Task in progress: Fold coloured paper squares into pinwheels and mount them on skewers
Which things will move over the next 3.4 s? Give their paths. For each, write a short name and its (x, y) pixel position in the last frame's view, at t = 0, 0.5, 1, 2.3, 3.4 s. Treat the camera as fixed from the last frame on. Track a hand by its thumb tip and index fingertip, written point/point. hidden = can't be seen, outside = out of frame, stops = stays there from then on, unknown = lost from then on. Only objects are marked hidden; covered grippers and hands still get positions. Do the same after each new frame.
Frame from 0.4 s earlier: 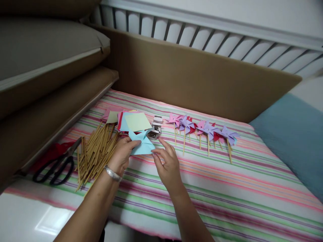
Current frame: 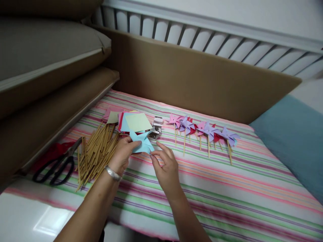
light blue paper pinwheel: (142, 143) (143, 144) (151, 148) (154, 150) (98, 126)
left hand: (144, 141)/(143, 138) (144, 142)/(143, 139) (154, 149)/(154, 147) (156, 150)/(155, 148) (98, 126)/(99, 125)
right hand: (154, 155)/(151, 154) (156, 155)/(152, 152) (156, 153)/(156, 154) (164, 149)/(163, 147) (128, 157)/(128, 155)

